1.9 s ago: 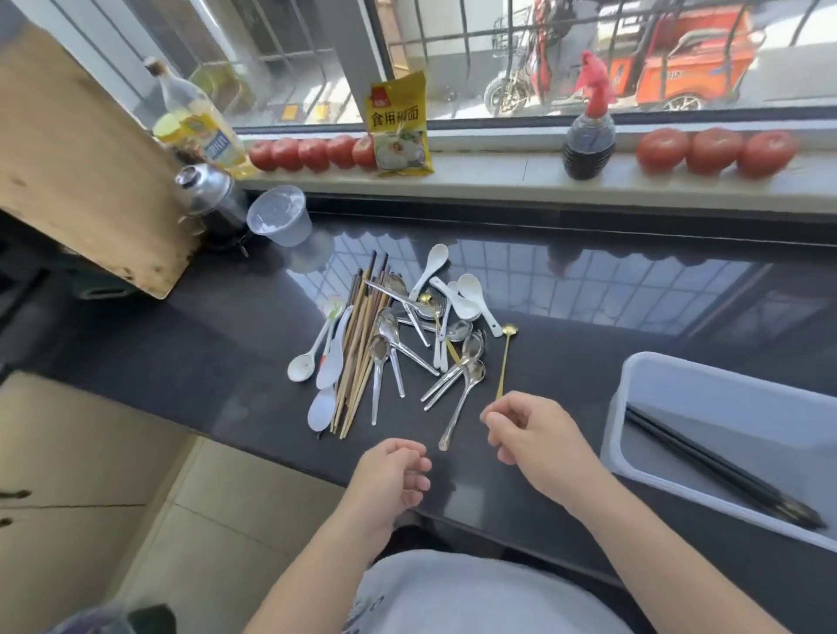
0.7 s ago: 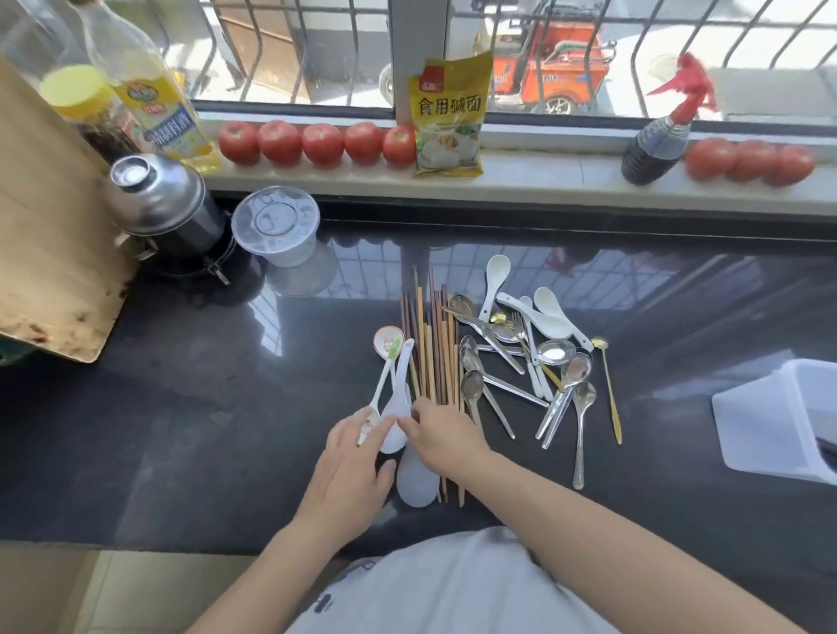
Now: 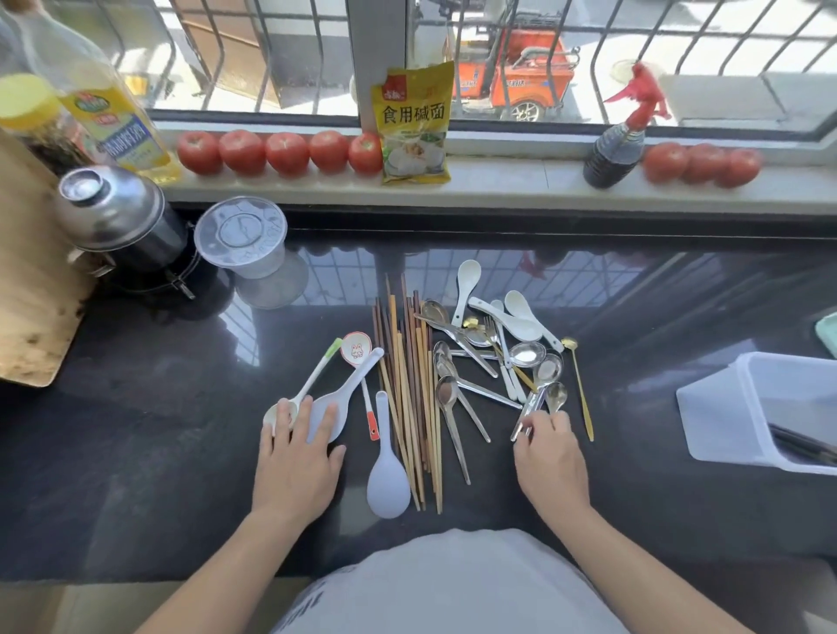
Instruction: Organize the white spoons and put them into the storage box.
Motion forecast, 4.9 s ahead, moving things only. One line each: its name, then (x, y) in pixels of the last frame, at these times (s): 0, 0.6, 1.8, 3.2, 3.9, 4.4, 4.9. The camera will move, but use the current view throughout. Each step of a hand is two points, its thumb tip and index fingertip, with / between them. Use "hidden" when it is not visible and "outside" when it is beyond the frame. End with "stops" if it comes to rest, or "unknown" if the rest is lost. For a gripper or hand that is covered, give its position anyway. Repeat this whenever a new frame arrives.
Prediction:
white ceramic soup spoon: (510, 322) (510, 322) (533, 303) (414, 411) (411, 416) (380, 416) (363, 406)
white ceramic soup spoon: (528, 318) (528, 318) (528, 318) (485, 341) (412, 412) (388, 413) (368, 404)
white ceramic soup spoon: (466, 286) (466, 286) (466, 286) (466, 286) (466, 286) (466, 286) (474, 254)
left hand: (334, 455)/(323, 416) (335, 459)/(339, 411) (397, 433)/(407, 397) (425, 411)/(439, 417) (422, 415)/(450, 421) (393, 417)/(400, 435) (374, 408)/(386, 419)
right hand: (525, 436)/(525, 430) (510, 386)/(511, 368) (564, 316)/(560, 333) (482, 363)/(483, 365) (430, 426)/(428, 444) (484, 308)/(479, 316) (478, 261)/(477, 272)

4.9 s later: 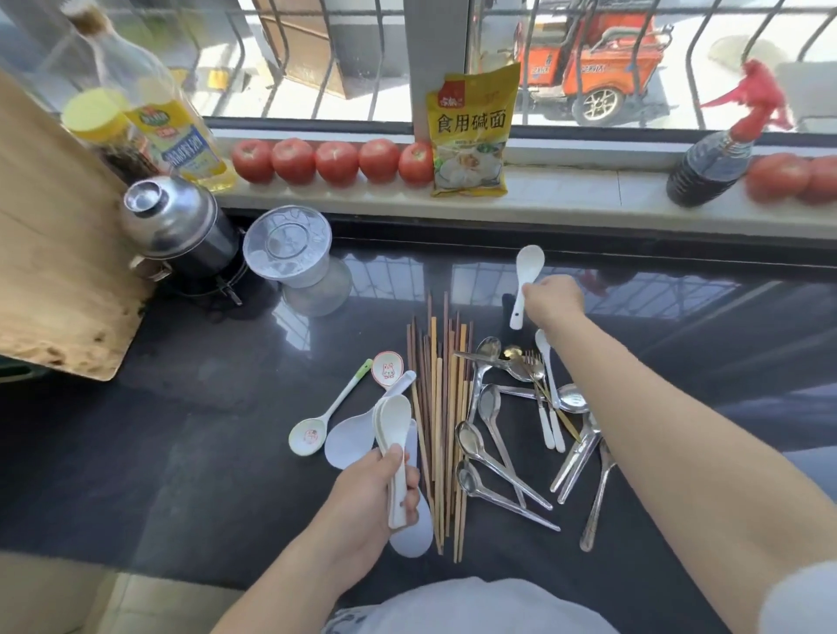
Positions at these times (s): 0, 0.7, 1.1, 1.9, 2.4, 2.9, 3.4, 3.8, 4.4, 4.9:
white ceramic soup spoon: (390, 442) (419, 465) (403, 465) (717, 562) (823, 602) outside outside outside outside outside
white ceramic soup spoon: hidden hidden hidden hidden hidden hidden outside outside outside (836, 511)
white ceramic soup spoon: (395, 442) (419, 460) (403, 460) (710, 552) (784, 581) (812, 580) outside outside outside (830, 519)
white ceramic soup spoon: (526, 278) (421, 462) (403, 462) (738, 571) (833, 599) outside outside outside outside outside
small slim white spoon: (545, 357) (545, 357) (550, 347) (758, 562) outside outside outside stops
left hand: (401, 449)/(412, 461) (424, 465)/(437, 487) (406, 469)/(419, 487) (724, 580)/(736, 618) (818, 617)/(827, 615) outside outside outside outside outside
right hand: (529, 287)/(527, 299) (501, 417)/(496, 435) (564, 370)/(567, 368) (760, 584)/(765, 616) outside outside outside outside outside outside

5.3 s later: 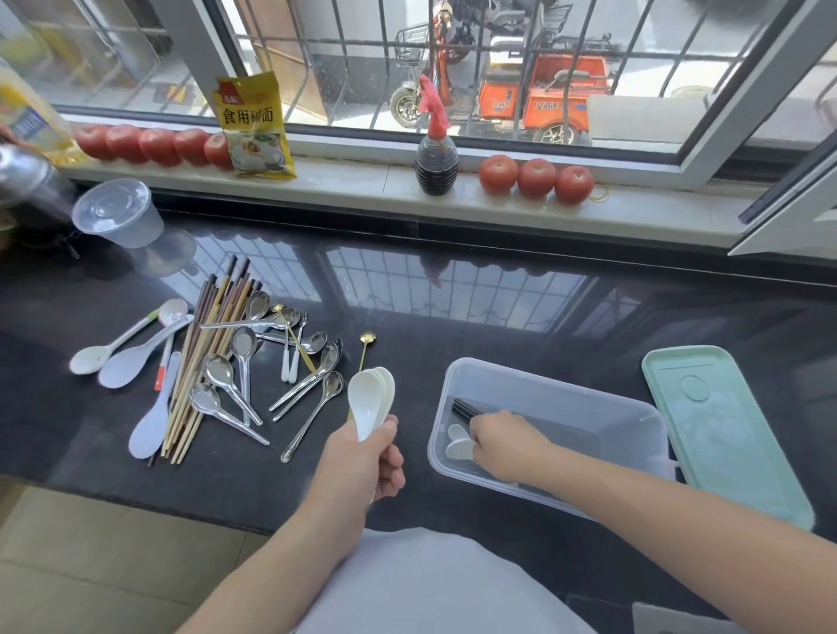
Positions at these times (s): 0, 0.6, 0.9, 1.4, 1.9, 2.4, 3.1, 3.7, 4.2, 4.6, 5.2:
white ceramic soup spoon: (383, 396) (380, 401) (384, 402) (391, 404) (383, 406) (478, 407) (470, 454) (502, 474) (502, 474) hidden hidden
white ceramic soup spoon: (374, 400) (372, 401) (374, 402) (380, 401) (373, 403) (407, 396) (387, 392) (492, 410) (481, 459) (470, 451) (505, 471)
white ceramic soup spoon: (365, 407) (363, 407) (364, 408) (370, 407) (365, 409) (396, 400) (366, 398) (446, 409) (371, 397) (407, 400) (502, 396)
left hand: (394, 418)/(399, 422) (394, 419)/(398, 422) (397, 419)/(399, 422) (401, 420)/(405, 423) (396, 424)/(400, 425) (424, 410)/(440, 421) (391, 410)/(406, 413) (461, 422)/(486, 445) (392, 414)/(387, 421) (417, 432)/(426, 435) (481, 443)/(491, 442)
right hand: (487, 445)/(488, 450) (478, 476)/(476, 467) (485, 476)/(497, 470) (504, 476)/(502, 486) (503, 474)/(502, 487) (468, 378)/(451, 395) (481, 439)/(496, 450) (487, 378)/(466, 410) (493, 444)/(509, 456) (491, 444)/(490, 448) (501, 375)/(486, 407)

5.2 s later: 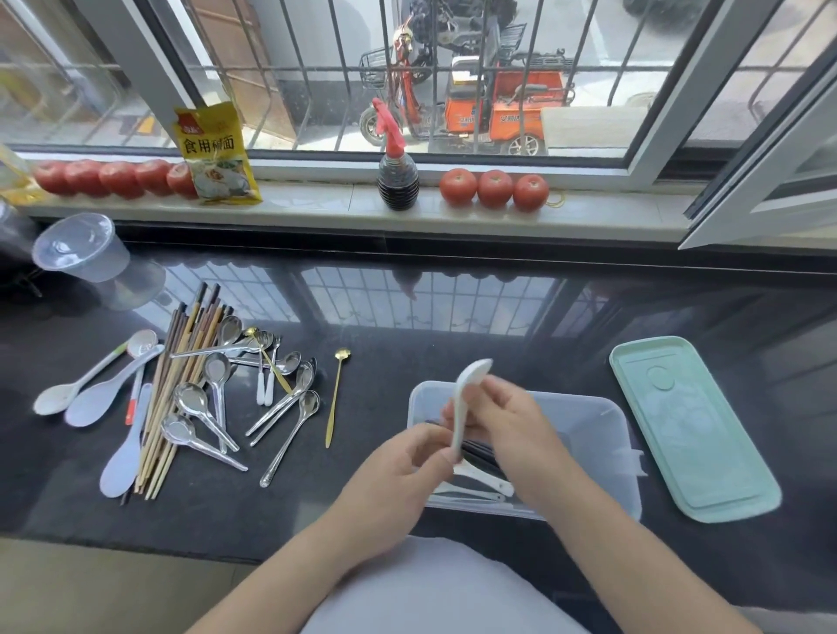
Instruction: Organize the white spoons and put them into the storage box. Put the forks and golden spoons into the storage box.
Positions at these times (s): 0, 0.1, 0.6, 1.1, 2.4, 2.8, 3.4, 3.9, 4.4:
white ceramic soup spoon: (464, 399) (493, 388) (450, 465) (442, 457) (457, 470) stops
white-handled fork: (260, 376) (260, 376) (260, 376) (260, 376) (260, 376) (260, 376) (260, 371) (267, 375) (179, 403)
white-handled fork: (271, 376) (271, 376) (271, 376) (271, 376) (271, 376) (271, 376) (269, 369) (274, 374) (182, 403)
left hand: (450, 447)/(461, 446) (421, 434)/(431, 430) (407, 466)/(414, 450) (407, 463)/(413, 454) (379, 464)/(386, 450) (289, 483)/(303, 475) (84, 474)/(102, 469) (114, 463)/(129, 460) (137, 429)/(157, 442)
right hand: (466, 379)/(454, 412) (492, 368)/(495, 396) (471, 456)/(477, 463) (467, 473)/(474, 470) (474, 467)/(496, 468) (331, 440)/(352, 461) (258, 387)/(278, 387) (269, 403)/(278, 393) (177, 411)/(165, 421)

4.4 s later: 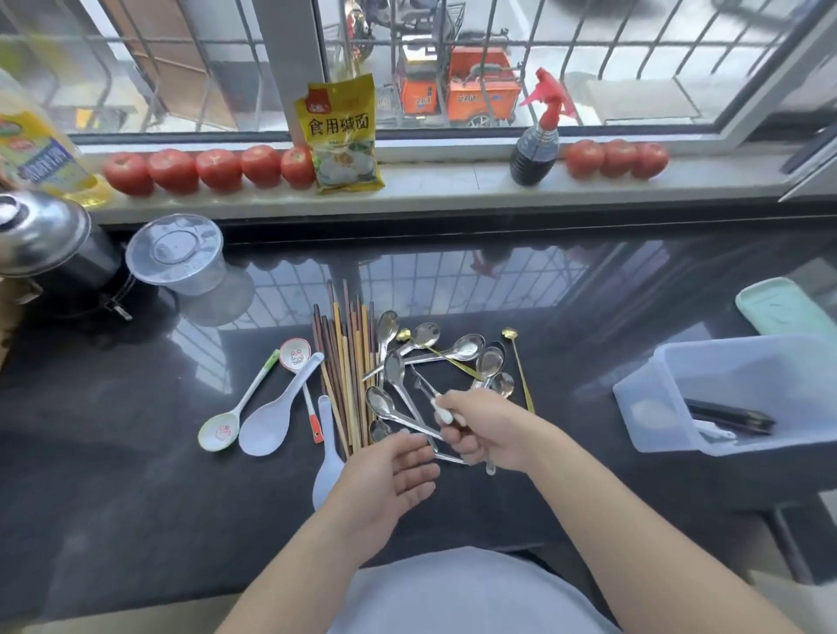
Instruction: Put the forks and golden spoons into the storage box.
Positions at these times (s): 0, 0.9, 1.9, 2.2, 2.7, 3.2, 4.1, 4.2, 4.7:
white-handled fork: (435, 403) (756, 376) (712, 437) stops
white-handled fork: (442, 401) (521, 413) (748, 355) (744, 391) (708, 432) stops
long golden spoon: (521, 370) (521, 370) (521, 370) (521, 370) (521, 370) (521, 370) (522, 368) (528, 370) (394, 413)
left hand: (413, 436)/(432, 446) (525, 423)/(544, 424) (779, 360)/(781, 361) (700, 382)/(712, 372) (681, 426)/(674, 412) (684, 420)/(680, 407) (481, 467)/(491, 458) (471, 465)/(479, 456) (405, 441)/(426, 448)
right hand: (439, 411)/(445, 421) (780, 374)/(782, 394) (785, 381)/(776, 392) (770, 389)/(784, 392) (727, 430)/(726, 431) (723, 417)/(712, 432) (517, 363)/(527, 363) (528, 360)/(533, 367) (433, 381)/(436, 389)

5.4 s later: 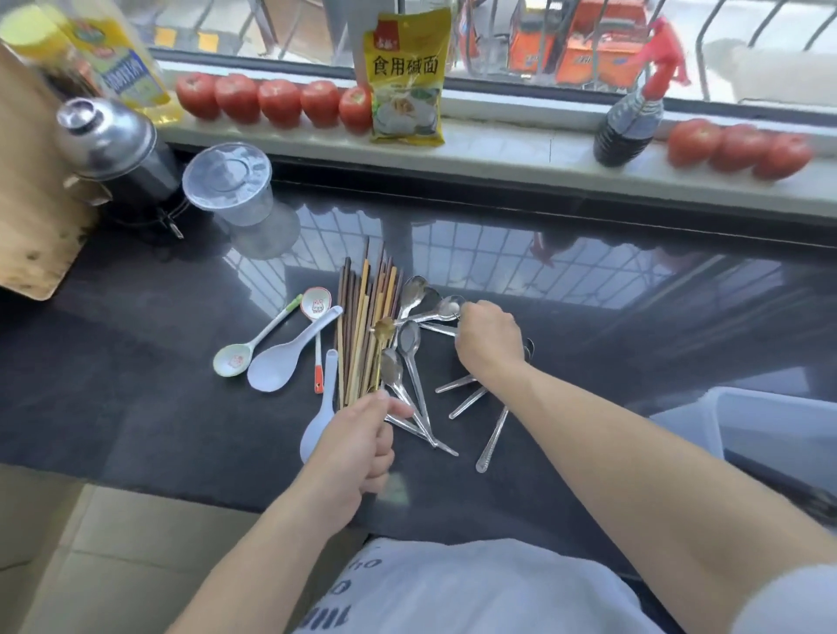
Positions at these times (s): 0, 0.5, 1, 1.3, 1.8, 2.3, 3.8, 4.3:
long golden spoon: (381, 370) (634, 388) (704, 424) (730, 429) (770, 442) (747, 464) (720, 431) (735, 434)
long golden spoon: (617, 369) (828, 416) (748, 435) (763, 445) outside (804, 450) stops
left hand: (383, 395)/(406, 414) (621, 439)/(647, 440) (710, 473)/(731, 473) (732, 471)/(761, 473) (781, 452)/(801, 461) (752, 478)/(774, 479) (735, 492)/(758, 485) (738, 498)/(755, 491)
right hand: (477, 327)/(467, 328) outside (817, 455)/(794, 464) (808, 464)/(829, 480) (834, 485)/(765, 472) (805, 459)/(794, 475) (774, 436)/(753, 442) (792, 439)/(778, 450)

